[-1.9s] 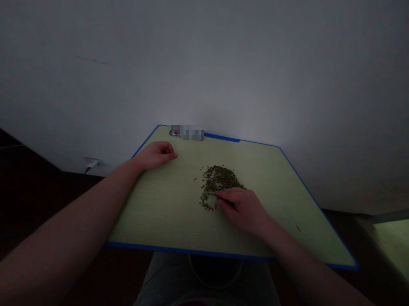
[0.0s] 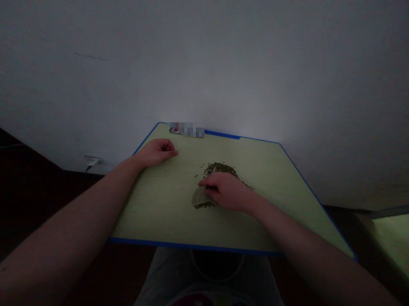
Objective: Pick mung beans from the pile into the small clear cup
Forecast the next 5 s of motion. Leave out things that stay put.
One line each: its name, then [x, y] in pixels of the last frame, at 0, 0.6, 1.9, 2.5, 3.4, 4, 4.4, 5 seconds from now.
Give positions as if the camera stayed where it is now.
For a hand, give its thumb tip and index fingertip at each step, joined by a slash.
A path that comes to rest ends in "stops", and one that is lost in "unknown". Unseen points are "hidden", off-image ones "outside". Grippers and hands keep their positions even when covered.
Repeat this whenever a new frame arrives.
clear plastic protractor: [204, 196] [212, 209] [225, 237] [207, 200] [211, 230] [222, 237] [229, 236] [203, 230]
small bunch of mung beans: [204, 206] [210, 221] [209, 234] [208, 233] [215, 240] [218, 247] [214, 247] [213, 245]
right hand: [207, 189]/[198, 186] [216, 202]/[209, 201] [236, 238]/[226, 230] [215, 199]/[209, 195] [215, 220]/[210, 223] [231, 232]/[220, 226] [239, 237]/[230, 231] [209, 226]/[205, 227]

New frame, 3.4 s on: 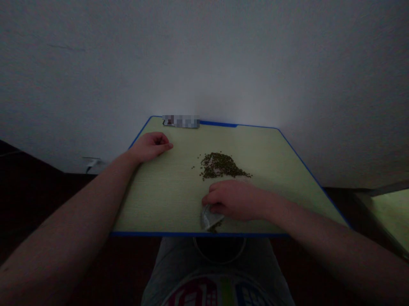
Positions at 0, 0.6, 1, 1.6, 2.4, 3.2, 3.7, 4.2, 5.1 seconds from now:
clear plastic protractor: [210, 218] [221, 223] [228, 222] [202, 218] [223, 219] [208, 199] [185, 185] [201, 189] [206, 189]
right hand: [213, 208]/[209, 211] [230, 218]/[220, 213] [238, 222]/[229, 217] [208, 214]/[205, 216] [231, 218]/[223, 215] [215, 212]/[206, 204] [179, 200]/[178, 201] [202, 205]/[197, 203] [209, 205]/[203, 200]

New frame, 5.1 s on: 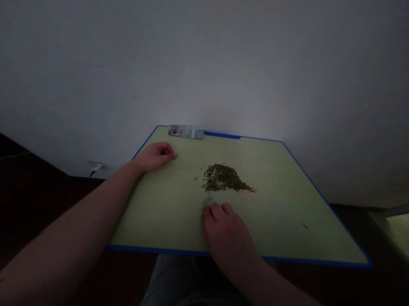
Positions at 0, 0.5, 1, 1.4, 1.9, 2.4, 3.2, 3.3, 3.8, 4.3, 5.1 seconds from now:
clear plastic protractor: [209, 203] [228, 206] [223, 198] [239, 200] [229, 201] [224, 197] [231, 199] [231, 199] [230, 198] stops
right hand: [211, 221]/[205, 214] [228, 222]/[222, 215] [226, 211]/[220, 206] [239, 214]/[234, 205] [231, 217]/[227, 209] [227, 210]/[221, 203] [236, 214]/[228, 206] [236, 212]/[229, 204] [232, 208]/[228, 202] [236, 204]/[230, 199] [232, 204]/[227, 199]

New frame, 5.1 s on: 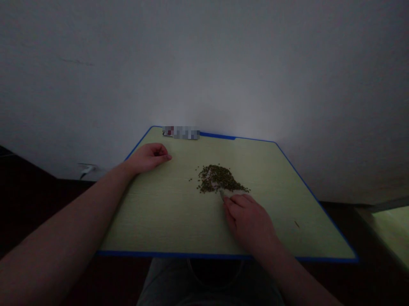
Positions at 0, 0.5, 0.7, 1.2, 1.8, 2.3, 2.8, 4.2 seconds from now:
clear plastic protractor: [224, 196] [218, 199] [221, 196] [219, 197] [220, 197] [222, 203] [220, 201] [214, 203]
right hand: [226, 205]/[222, 200] [223, 209]/[218, 203] [224, 205]/[219, 202] [222, 208]/[217, 203] [223, 205]/[218, 202] [226, 214]/[220, 208] [223, 214]/[219, 207] [218, 216]/[212, 211]

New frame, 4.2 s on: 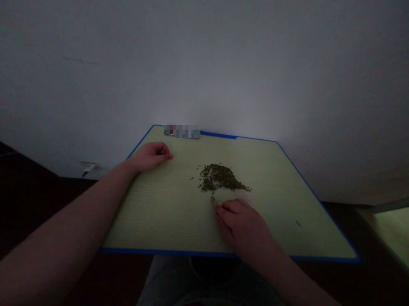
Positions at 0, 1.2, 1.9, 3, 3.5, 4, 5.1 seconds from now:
clear plastic protractor: [215, 202] [218, 200] [213, 198] [190, 207] [212, 219] [223, 234] [190, 221]
right hand: [219, 215]/[214, 210] [220, 206]/[212, 204] [216, 202]/[207, 202] [190, 198]/[181, 202] [211, 211]/[201, 213] [227, 226]/[220, 229] [198, 211]/[190, 213]

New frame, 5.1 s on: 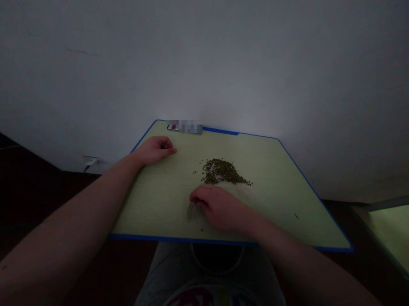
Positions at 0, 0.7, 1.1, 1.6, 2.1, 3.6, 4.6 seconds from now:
clear plastic protractor: [194, 211] [214, 227] [222, 225] [205, 206] [203, 192] [226, 192] [229, 196]
right hand: [202, 202]/[194, 204] [220, 218]/[209, 219] [230, 222]/[221, 220] [209, 220]/[201, 213] [204, 205]/[199, 199] [231, 206]/[222, 198] [232, 208]/[224, 204]

